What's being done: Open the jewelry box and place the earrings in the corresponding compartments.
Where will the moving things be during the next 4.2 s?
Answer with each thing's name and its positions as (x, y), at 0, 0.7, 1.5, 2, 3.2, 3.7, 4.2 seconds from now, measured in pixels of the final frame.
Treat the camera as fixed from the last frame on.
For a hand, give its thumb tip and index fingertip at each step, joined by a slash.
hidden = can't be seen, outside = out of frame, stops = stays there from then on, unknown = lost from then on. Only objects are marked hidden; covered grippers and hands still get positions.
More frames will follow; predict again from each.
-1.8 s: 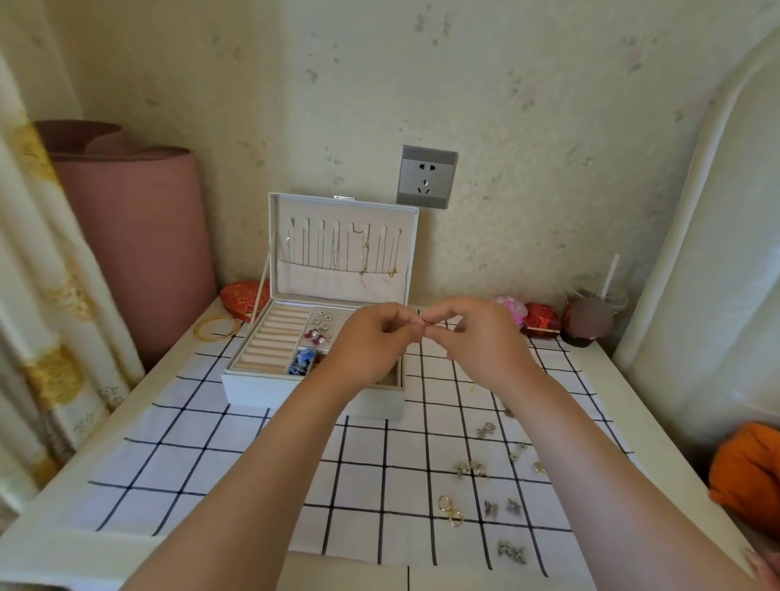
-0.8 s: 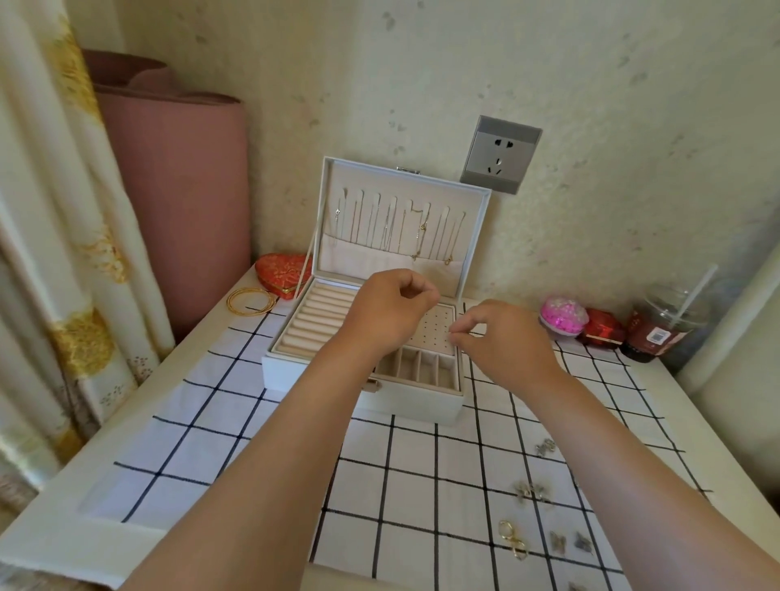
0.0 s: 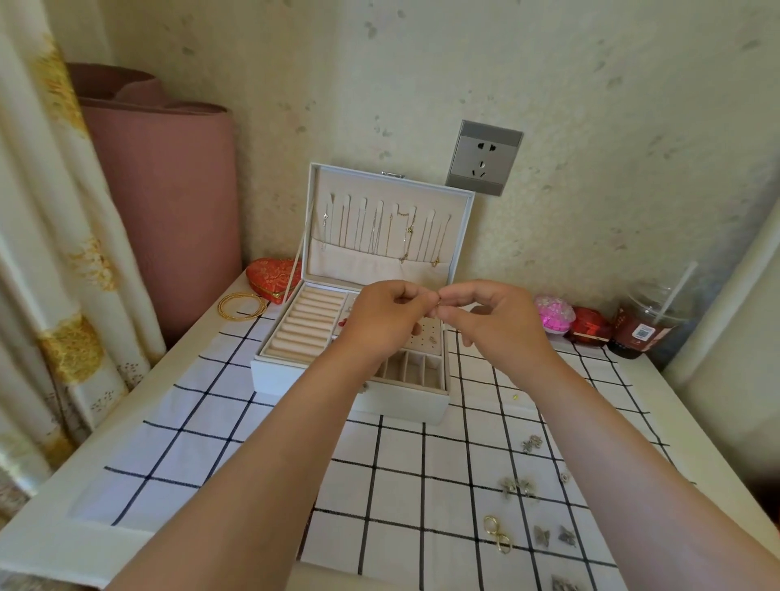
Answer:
small gold stud earring: (435, 301) (443, 303) (430, 342) hidden (431, 341) stops
amber gold earring: hidden hidden hidden hidden (568, 402) (537, 362) (452, 311)
amber gold earring: hidden hidden hidden hidden (563, 408) (532, 363) (443, 310)
left hand: (434, 291)/(440, 298) (434, 296)/(444, 302) (418, 340)/(428, 333) (437, 339)/(446, 323) (566, 420)/(558, 417) (524, 355)/(526, 358) (446, 306)/(449, 312)
right hand: (436, 307)/(436, 295) (449, 305)/(443, 298) (441, 345)/(427, 343) (480, 336)/(463, 330) (576, 401)/(560, 401) (538, 360)/(532, 356) (455, 318)/(445, 301)

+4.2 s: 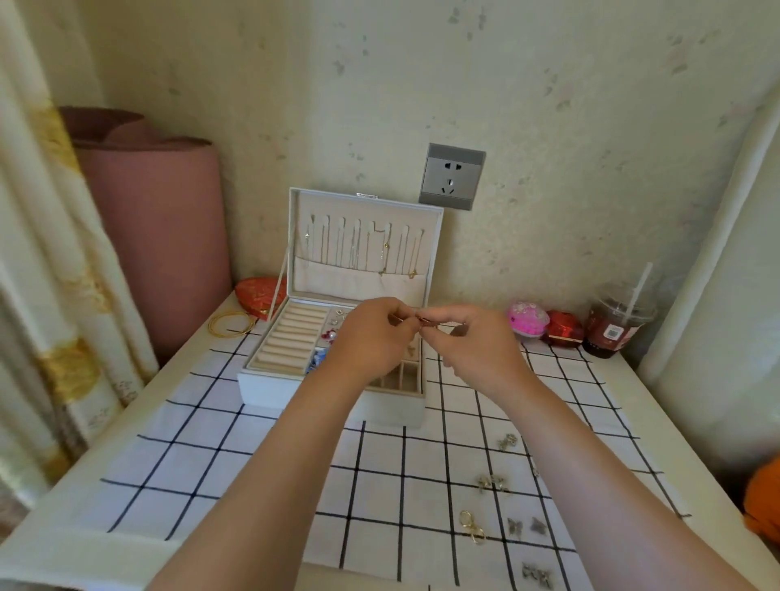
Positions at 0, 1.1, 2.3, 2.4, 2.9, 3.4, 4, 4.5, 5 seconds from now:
amber gold earring: (420, 319) (357, 304) (357, 316) stops
amber gold earring: (413, 318) (332, 289) (354, 281) (365, 290) (361, 314) (365, 321) stops
left hand: (417, 315)/(421, 320) (328, 280)/(324, 285) (343, 275)/(354, 276) (343, 291)/(353, 286) (347, 320)/(365, 311) (358, 316)/(365, 303) (492, 377)/(503, 363) (496, 393)/(495, 392) (505, 401)/(503, 400)
right hand: (425, 326)/(415, 310) (353, 303)/(352, 302) (361, 280)/(359, 273) (366, 288)/(364, 283) (364, 316)/(359, 316) (385, 311)/(370, 306) (530, 384)/(512, 370) (516, 385)/(502, 367) (521, 395)/(514, 395)

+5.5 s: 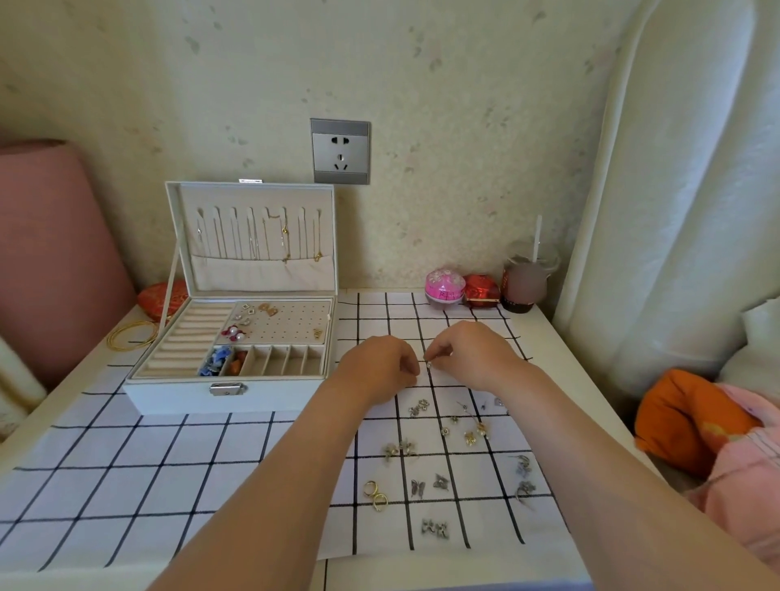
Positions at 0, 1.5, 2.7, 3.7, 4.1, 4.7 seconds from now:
tiny pearl stud earring: (427, 361) (324, 291) (304, 323) hidden hidden hidden
tiny pearl stud earring: (418, 366) (316, 292) (279, 290) (298, 287) (310, 319) (303, 332)
left hand: (413, 376)/(418, 372) (308, 292)/(313, 293) (274, 286)/(276, 282) (289, 277)/(298, 293) (279, 312)/(294, 308) (281, 327)/(296, 325)
right hand: (433, 357)/(422, 357) (327, 289)/(326, 285) (304, 322)/(298, 322) (293, 297)/(296, 287) (306, 322)/(304, 320) (300, 333)/(299, 335)

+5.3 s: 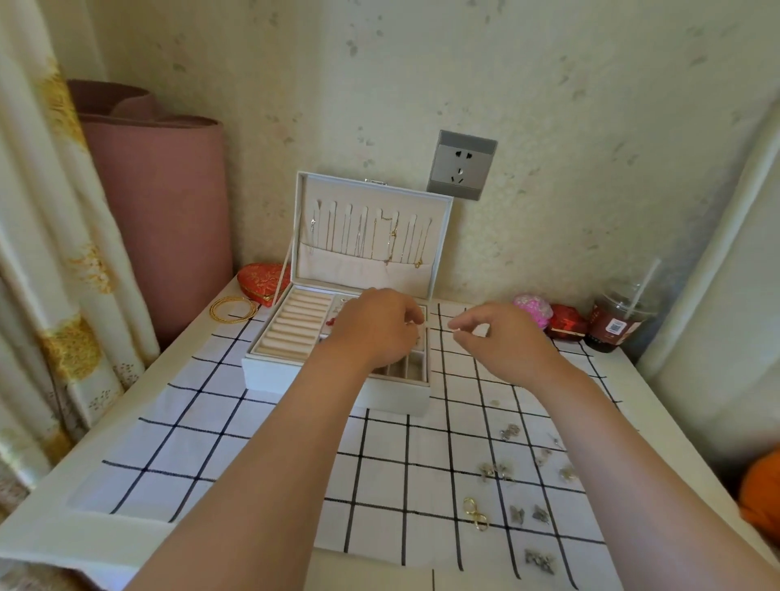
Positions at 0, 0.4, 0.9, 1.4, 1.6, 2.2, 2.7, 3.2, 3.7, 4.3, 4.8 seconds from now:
tiny pale stud earring: (494, 402) (498, 399) (503, 394) (518, 338) (507, 322) (476, 310) (441, 303) (429, 306) (424, 309) (414, 316) (409, 318)
tiny pale stud earring: (497, 403) (496, 401) (494, 399) (516, 338) (500, 322) (470, 310) (435, 305) (424, 307) (398, 297) stops
left hand: (411, 323)/(423, 316) (483, 368)/(491, 365) (495, 397)/(495, 380) (519, 342)/(519, 340) (505, 321)/(507, 321) (469, 301)/(475, 311) (438, 302)/(441, 314) (425, 310)/(429, 313) (396, 296)/(401, 304) (395, 299)/(401, 313) (395, 294)/(401, 305)
right hand: (455, 332)/(447, 325) (499, 396)/(486, 392) (505, 389)/(503, 394) (516, 339)/(507, 342) (508, 324)/(503, 322) (475, 313)/(467, 317) (444, 306)/(440, 288) (431, 306)/(426, 302) (425, 311)/(423, 304) (411, 317)/(411, 319) (408, 314)/(413, 320)

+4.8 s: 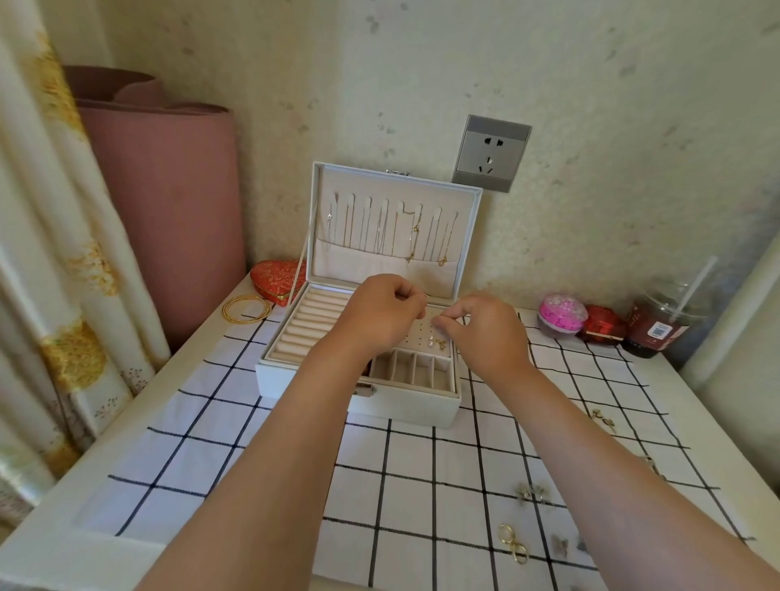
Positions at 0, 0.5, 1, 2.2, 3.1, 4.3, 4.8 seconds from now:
tiny pale stud earring: (423, 299) (432, 298) (446, 292) (441, 328) hidden hidden hidden
silver flower earring: (550, 444) (550, 444) (550, 444) (550, 444) (552, 445) (545, 371) (455, 310)
silver flower earring: (541, 450) (541, 450) (541, 450) (541, 450) (541, 448) (527, 364) (444, 312)
left hand: (420, 295)/(426, 307) (426, 293)/(432, 312) (429, 279)/(442, 297) (426, 330)/(430, 324) (546, 445)/(540, 430) (526, 365)/(533, 363) (446, 310)/(453, 312)
right hand: (433, 316)/(438, 322) (450, 300)/(445, 291) (452, 293)/(451, 287) (449, 328)/(437, 328) (560, 446)/(539, 435) (538, 374)/(543, 367) (452, 315)/(451, 308)

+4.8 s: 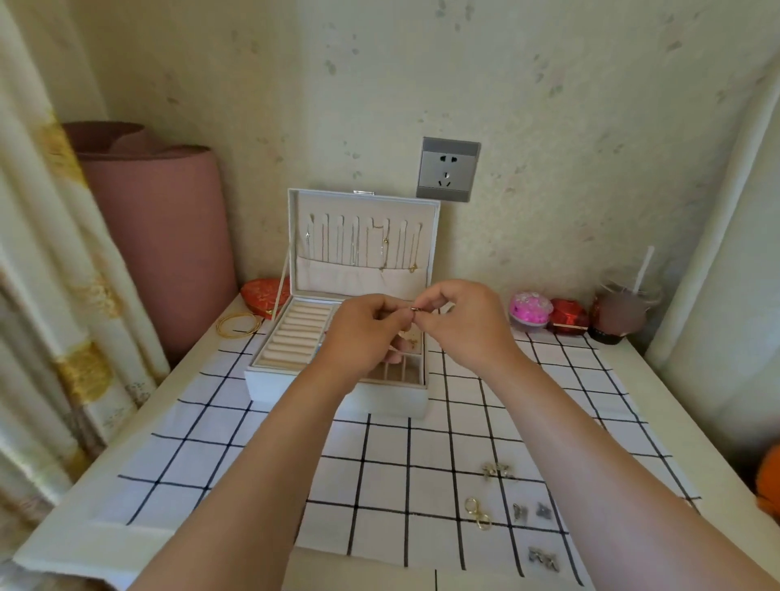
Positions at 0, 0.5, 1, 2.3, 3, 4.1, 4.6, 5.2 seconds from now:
silver flower earring: (414, 310) (339, 288) (350, 316) (355, 323) (355, 323) (355, 323) (355, 323) hidden
silver flower earring: (408, 313) (335, 291) (327, 286) (353, 288) (360, 324) (366, 327) (366, 327) hidden
gold rhinestone earring: (504, 470) (504, 470) (504, 470) (504, 470) (504, 470) (504, 470) (495, 457) (418, 347)
gold rhinestone earring: (488, 469) (488, 469) (488, 469) (488, 469) (488, 469) (488, 469) (488, 459) (404, 341)
left hand: (407, 311)/(414, 312) (337, 288)/(342, 290) (329, 283)/(326, 287) (345, 282)/(358, 290) (342, 319)/(358, 310) (478, 457)/(489, 443) (490, 461)/(494, 459) (401, 337)/(412, 340)
right hand: (414, 315)/(412, 309) (342, 290)/(339, 283) (348, 316)/(352, 315) (360, 289)/(359, 282) (369, 325)/(363, 331) (510, 465)/(484, 456) (495, 461)/(495, 456) (420, 353)/(416, 352)

